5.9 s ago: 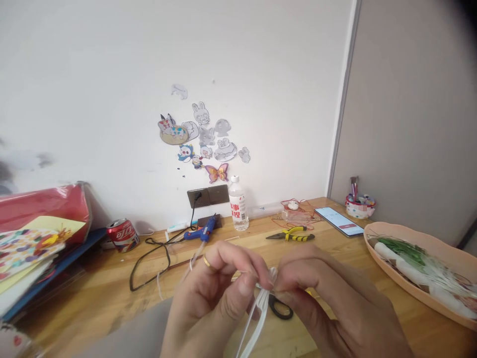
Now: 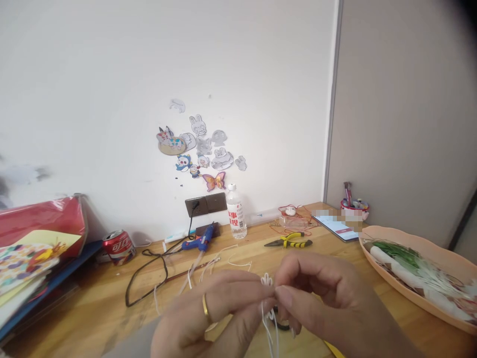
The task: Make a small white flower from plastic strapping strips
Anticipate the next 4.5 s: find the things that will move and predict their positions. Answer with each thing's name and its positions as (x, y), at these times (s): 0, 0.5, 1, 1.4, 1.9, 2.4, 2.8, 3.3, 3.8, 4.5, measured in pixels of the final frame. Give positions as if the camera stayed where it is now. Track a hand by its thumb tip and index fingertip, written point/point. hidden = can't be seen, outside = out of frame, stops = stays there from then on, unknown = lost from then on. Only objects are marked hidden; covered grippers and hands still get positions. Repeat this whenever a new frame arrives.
white looped strip bundle: (268, 293) (269, 305) (269, 301) (274, 298) (269, 291) (271, 303) (272, 293) (263, 296) (259, 296) (264, 288)
right hand: (275, 290)/(282, 310) (286, 309)/(293, 330) (282, 311)/(291, 332) (277, 287)/(289, 299) (281, 289)/(286, 309) (288, 291)/(289, 312) (283, 294)/(289, 319) (281, 297)/(267, 278) (279, 298)/(270, 298) (277, 283)/(275, 301)

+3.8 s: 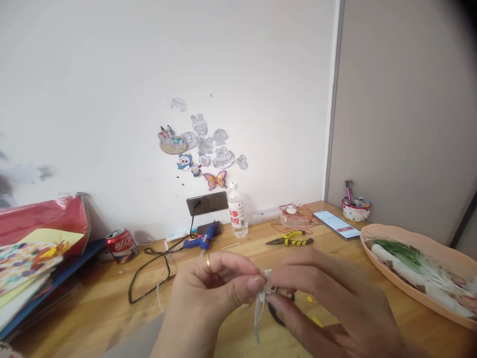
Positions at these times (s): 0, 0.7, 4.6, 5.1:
white looped strip bundle: (263, 290) (268, 283) (279, 289) (260, 276)
left hand: (264, 278)/(257, 275) (261, 288)/(274, 293) unknown
right hand: (283, 292)/(274, 292) (280, 278)/(279, 296) (297, 287)/(280, 281) (295, 286)/(288, 291)

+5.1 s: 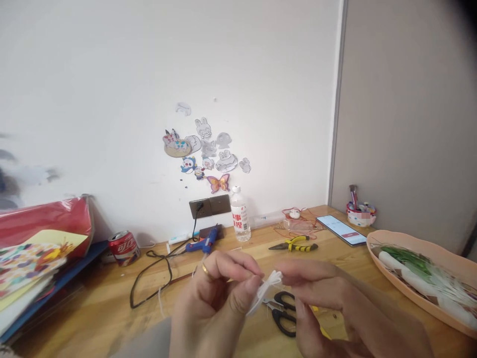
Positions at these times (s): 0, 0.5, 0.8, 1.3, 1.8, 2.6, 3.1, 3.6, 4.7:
white looped strip bundle: (267, 285) (261, 291) (266, 284) (274, 292) (282, 290) (268, 289) (264, 300) (266, 305) (279, 290)
left hand: (259, 275)/(251, 284) (254, 281)/(247, 289) (255, 287)/(257, 298) (267, 286)/(266, 296) (286, 303)/(279, 284) (263, 274)/(261, 280) (262, 281)/(256, 294) unknown

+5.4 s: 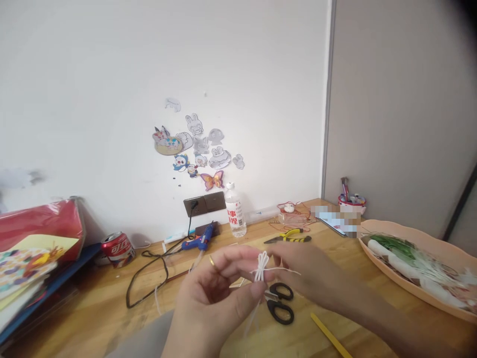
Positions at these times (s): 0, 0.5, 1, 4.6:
white looped strip bundle: (260, 272) (244, 258) (235, 252) hidden
black-handled scissors: (277, 300) (269, 301) (266, 256) hidden
left hand: (275, 277)/(261, 256) (254, 262)/(244, 246) (244, 257)/(234, 239) unknown

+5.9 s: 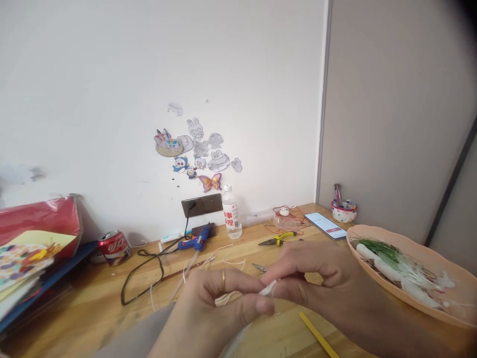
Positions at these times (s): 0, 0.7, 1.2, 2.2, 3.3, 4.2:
white looped strip bundle: (267, 290) (270, 299) (269, 305) (262, 283) (255, 273) (237, 254)
left hand: (270, 287)/(271, 289) (278, 309)/(280, 318) (285, 316)/(280, 323) (278, 288)/(279, 303) (268, 275)/(267, 266) (240, 243)/(242, 245)
right hand: (270, 283)/(266, 291) (267, 275)/(282, 303) (263, 278)/(279, 301) (265, 279)/(269, 298) (281, 230)/(281, 237) (272, 256)/(269, 265)

